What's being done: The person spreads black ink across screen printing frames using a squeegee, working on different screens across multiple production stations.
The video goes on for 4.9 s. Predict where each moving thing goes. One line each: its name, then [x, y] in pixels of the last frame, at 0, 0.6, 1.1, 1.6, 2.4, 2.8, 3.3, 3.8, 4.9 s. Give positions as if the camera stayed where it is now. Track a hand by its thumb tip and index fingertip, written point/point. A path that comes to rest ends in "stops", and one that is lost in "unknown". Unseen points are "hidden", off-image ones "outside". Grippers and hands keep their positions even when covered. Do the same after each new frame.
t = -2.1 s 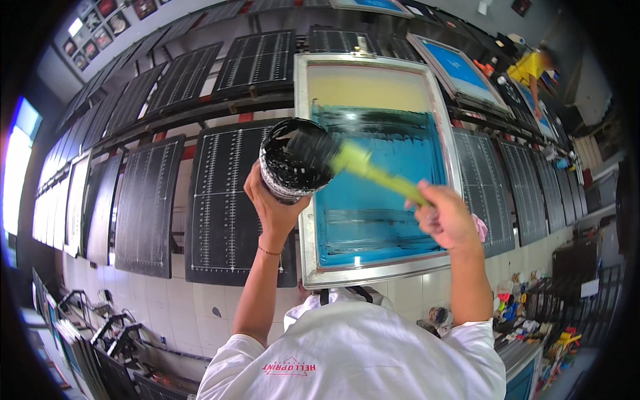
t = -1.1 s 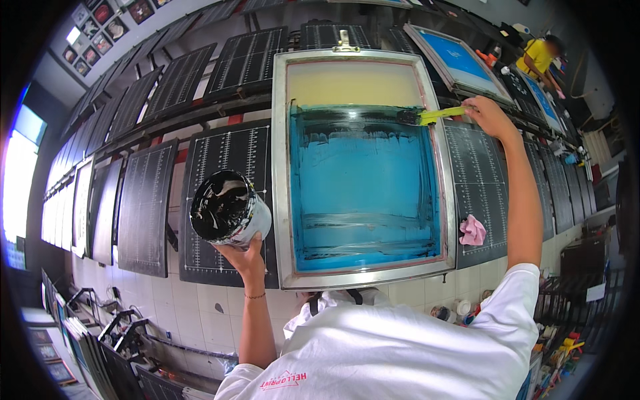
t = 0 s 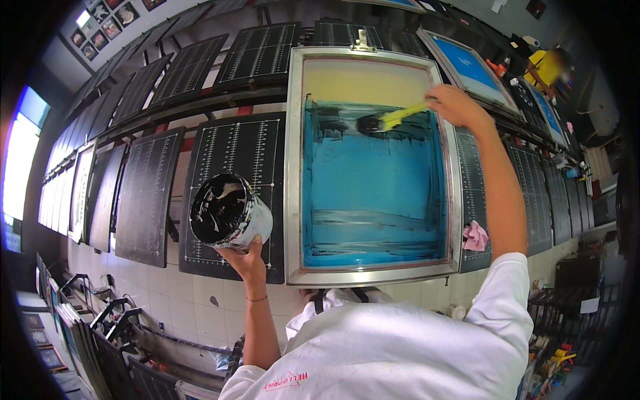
white tub of black ink: [229, 213] [221, 213] [304, 155] [298, 140] [267, 168] [256, 182] [262, 179] [307, 156] [247, 169]
lime-green ink spatula: [398, 116] [455, 122] [451, 98] [442, 137] [464, 135] [402, 109] [373, 92] [401, 179] [372, 173]
left hand: [254, 236]/[213, 226] [244, 235]/[206, 225] [311, 192]/[266, 156] [311, 172]/[259, 145] [290, 199]/[245, 176] [281, 211]/[238, 192] [283, 211]/[240, 187] [318, 192]/[266, 157] [271, 201]/[231, 182]
right hand: [429, 104]/[428, 101] [491, 125]/[489, 119] [502, 114]/[491, 112] [496, 133]/[490, 155] [495, 135]/[494, 132] [436, 99]/[434, 94] [431, 91]/[422, 96] [466, 173]/[465, 195] [421, 168]/[414, 160]

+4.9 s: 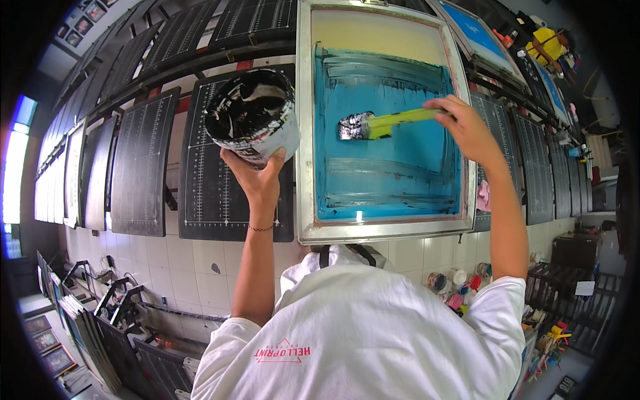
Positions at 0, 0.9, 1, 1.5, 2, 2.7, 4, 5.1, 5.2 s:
white tub of black ink: [253, 117] [241, 119] [244, 116] [351, 138] [339, 125] [373, 133] [516, 207] [515, 167] [513, 159]
lime-green ink spatula: [388, 121] [379, 210] [385, 207] [477, 166] [406, 135] [422, 135] [532, 213] [531, 169] [530, 160]
left hand: [280, 150]/[234, 132] [265, 153]/[225, 133] [268, 151]/[228, 130] [342, 180]/[307, 124] [345, 173]/[309, 120] [371, 182]/[343, 126] [507, 223]/[505, 196] [513, 184]/[505, 160] [512, 177]/[503, 153]
right hand: [440, 118]/[432, 110] [427, 213]/[421, 201] [436, 213]/[429, 203] [535, 221]/[524, 202] [470, 160]/[486, 102] [451, 251]/[451, 240] [474, 303]/[474, 298] stops

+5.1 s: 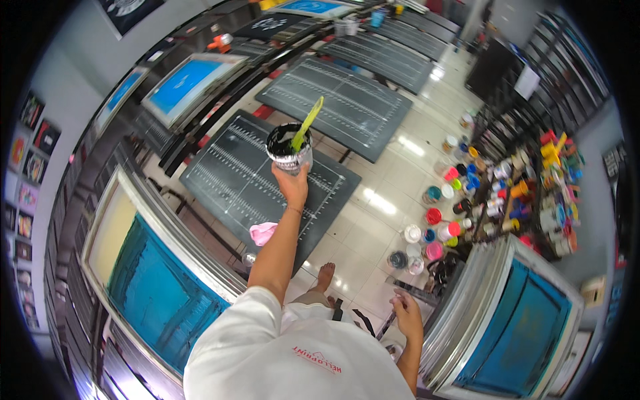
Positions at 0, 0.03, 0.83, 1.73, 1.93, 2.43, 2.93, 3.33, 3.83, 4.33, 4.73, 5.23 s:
white tub of black ink: [290, 149] [281, 146] [236, 142] stops
lime-green ink spatula: [306, 125] [296, 120] [240, 118] stops
left hand: [306, 164]/[275, 159] [300, 159]/[269, 157] [273, 177]/[245, 174] [175, 338]/[184, 327] [165, 351]/[177, 338] outside outside outside unknown
right hand: [394, 300]/[395, 291] [395, 299]/[397, 290] [372, 268]/[369, 261] [180, 271]/[185, 249] [143, 289]/[145, 267] [132, 392]/[129, 388] unknown

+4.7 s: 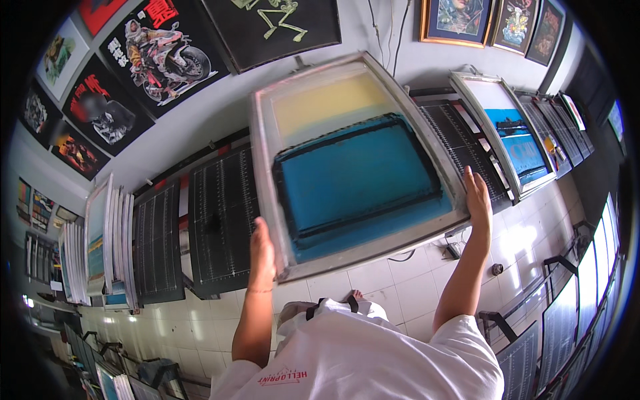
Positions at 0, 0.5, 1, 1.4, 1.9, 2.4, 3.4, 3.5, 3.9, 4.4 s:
aluminium screen frame with blue lettered stencil: [352, 162] [184, 234] [125, 304] [106, 342] [106, 385] [110, 399] outside stops
left hand: [256, 218]/[270, 221] [148, 355]/[150, 347] [168, 392]/[161, 389] outside/[155, 393] outside outside [124, 397]/outside [124, 396]/[131, 399] [125, 398]/outside [101, 388]/[104, 391]
right hand: [465, 168]/[463, 179] [275, 243]/[285, 237] [171, 272]/[181, 267] [129, 276]/[135, 275] [103, 336]/[108, 336] [96, 357]/[101, 357] [101, 373]/[103, 370] [101, 372]/[104, 370] [101, 373]/[106, 373] [110, 386]/[104, 384]

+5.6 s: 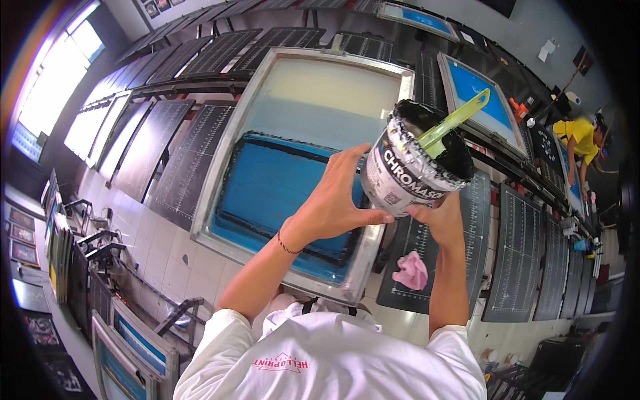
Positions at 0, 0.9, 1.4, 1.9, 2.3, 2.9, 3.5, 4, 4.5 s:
white tub of black ink: [415, 162] [270, 160] [260, 139] [218, 152] [221, 160] [214, 162] [256, 158] [329, 151] [319, 137]
lime-green ink spatula: [448, 126] [313, 167] [335, 184] [353, 297] [353, 296] [379, 227] [394, 207] [406, 192] [382, 193]
left hand: [385, 221]/[366, 146] [248, 188]/[225, 133] [253, 174]/[223, 129] [221, 181]/[209, 154] [220, 188]/[212, 161] [215, 195]/[208, 165] [246, 194]/[235, 149] [302, 180]/[296, 133] [297, 165]/[285, 126]
right hand: [401, 212]/[427, 158] [318, 173]/[332, 151] [345, 231]/[358, 209] [346, 333]/[360, 333] [337, 329]/[351, 334] [364, 254]/[376, 261] [375, 246]/[388, 242] [383, 250]/[396, 239] [380, 255]/[378, 233]

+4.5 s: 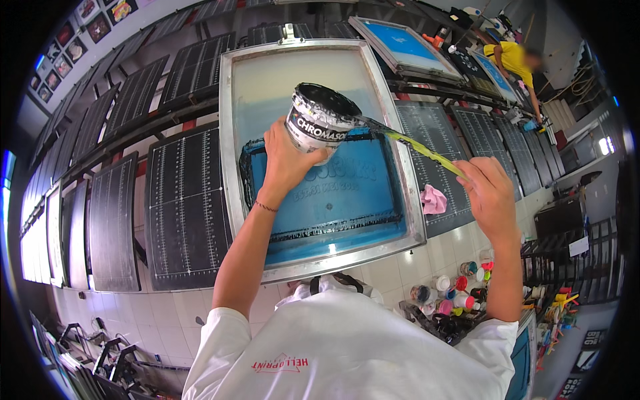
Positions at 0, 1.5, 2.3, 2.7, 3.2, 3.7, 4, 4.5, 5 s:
white tub of black ink: [321, 121] [197, 194] [261, 164] [230, 175] [221, 189] [204, 212] [195, 214] [191, 217] [213, 180]
lime-green ink spatula: [410, 143] [320, 229] [332, 183] [428, 208] [421, 181] [403, 123] [357, 124] [305, 143] [314, 126]
left hand: [325, 151]/[289, 121] [221, 227]/[187, 200] [270, 204]/[223, 167] [249, 202]/[214, 179] [242, 221]/[205, 196] [227, 242]/[194, 222] [224, 241]/[188, 227] [220, 242]/[181, 224] [234, 211]/[193, 190]
right hand: [461, 179]/[460, 163] [354, 229]/[355, 217] [413, 205]/[396, 188] [464, 227]/[465, 217] [447, 195]/[453, 193] [432, 118]/[431, 111] [386, 118]/[388, 110] [341, 143]/[342, 139] [357, 136]/[353, 137]

